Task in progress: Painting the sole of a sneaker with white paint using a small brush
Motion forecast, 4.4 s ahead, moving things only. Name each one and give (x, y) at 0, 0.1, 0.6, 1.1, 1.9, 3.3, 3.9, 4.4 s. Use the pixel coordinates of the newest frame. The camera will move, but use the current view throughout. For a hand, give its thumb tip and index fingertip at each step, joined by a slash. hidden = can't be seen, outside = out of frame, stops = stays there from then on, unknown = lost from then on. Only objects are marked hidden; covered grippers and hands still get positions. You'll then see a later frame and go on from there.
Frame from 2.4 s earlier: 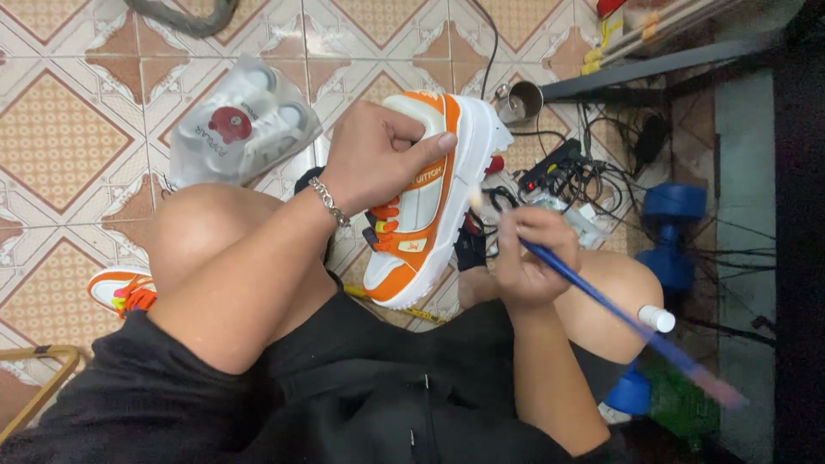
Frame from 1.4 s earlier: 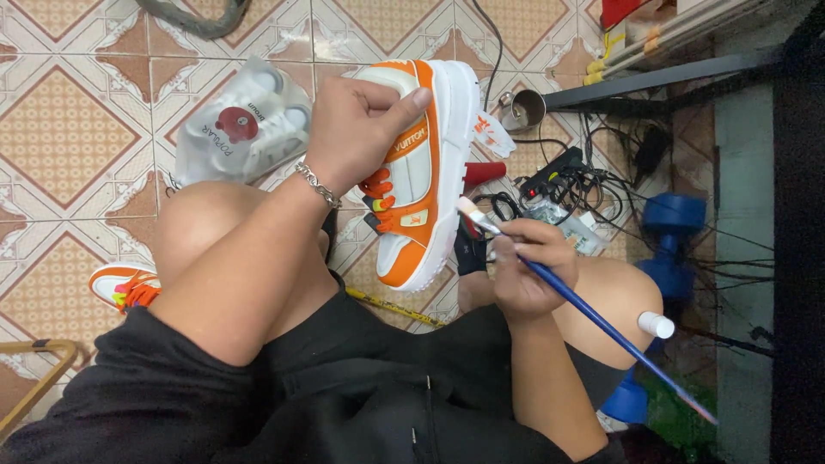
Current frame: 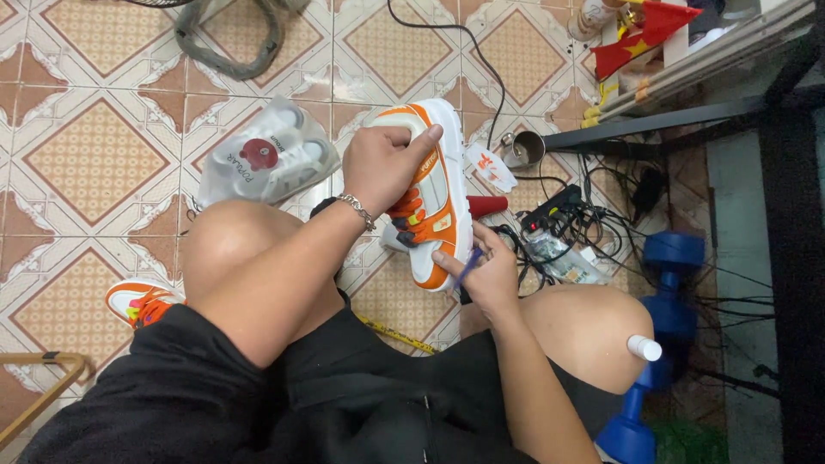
orange and white sneaker: (432, 200) (432, 204) (438, 217) (450, 215) (456, 208) (467, 226) (485, 240) (487, 242)
blue paintbrush: (469, 267) (470, 264) (500, 264) (533, 260) (516, 246) outside outside outside
left hand: (430, 128)/(412, 165) (437, 137)/(418, 170) (430, 204)/(428, 182) (458, 180)/(438, 157) (444, 223)/(471, 141) (442, 216)/(465, 146) (452, 232)/(493, 167) (456, 233)/(497, 168)
right hand: (435, 257)/(469, 218) (439, 255)/(468, 224) (449, 254)/(468, 235) (471, 248)/(471, 235) (460, 237)/(464, 234) (776, 419)/(800, 430) (732, 386)/(755, 398) (719, 379)/(737, 384)

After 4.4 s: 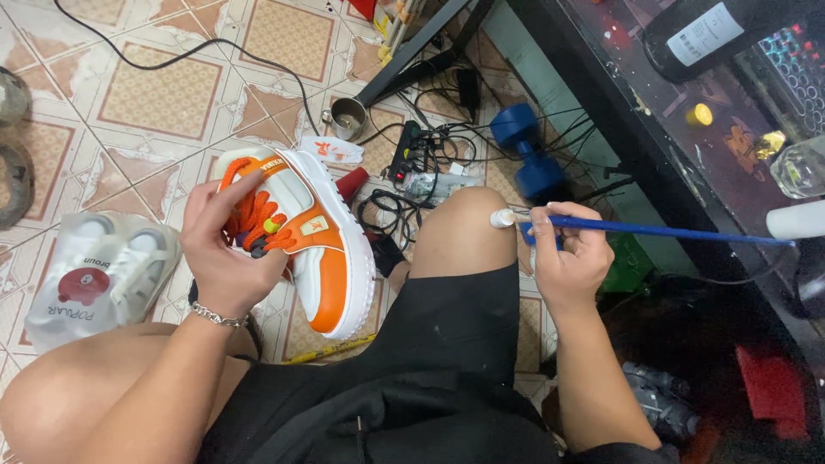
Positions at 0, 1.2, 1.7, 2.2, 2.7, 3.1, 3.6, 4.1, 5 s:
orange and white sneaker: (304, 232) (280, 232) (272, 235) (272, 234) (272, 237) (271, 239) (267, 238) (267, 241) (271, 247)
blue paintbrush: (651, 229) (477, 300) (471, 322) (455, 361) (464, 341) (474, 330) (462, 336) (464, 330) (459, 294)
left hand: (273, 243)/(259, 166) (254, 234)/(256, 178) (231, 245)/(243, 179) (229, 246)/(239, 180) (232, 245)/(243, 181) (232, 248)/(246, 184) (242, 248)/(255, 187) (247, 249)/(262, 197) (269, 245)/(278, 206)
right hand: (542, 212)/(553, 207) (419, 291)/(443, 289) (392, 304)/(413, 309) (379, 331)/(396, 337) (379, 309)/(393, 320) (371, 316)/(389, 316) (372, 320)/(389, 319) (369, 321)/(381, 316) (376, 283)/(393, 284)

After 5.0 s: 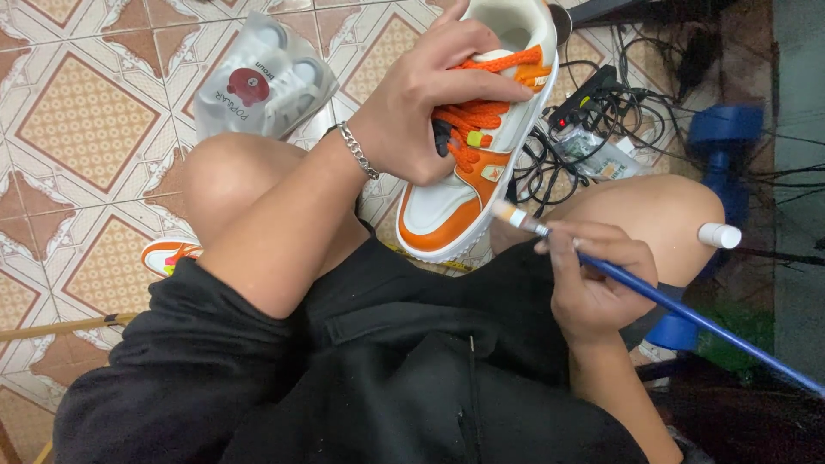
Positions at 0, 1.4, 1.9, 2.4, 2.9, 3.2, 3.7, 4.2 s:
blue paintbrush: (660, 299) (649, 320) (650, 321) (658, 307) (660, 305) (665, 293) (654, 314) (682, 305)
left hand: (477, 136)/(523, 97) (472, 144)/(524, 109) (470, 144)/(527, 114) (472, 150)/(527, 119) (469, 148)/(527, 120) (474, 152)/(527, 124) (465, 147)/(527, 119) (457, 139)/(519, 92)
right hand: (557, 234)/(579, 246) (532, 246)/(553, 256) (529, 246)/(549, 257) (541, 232)/(561, 243) (546, 235)/(569, 247) (553, 224)/(575, 237) (535, 246)/(559, 255) (586, 231)/(609, 245)

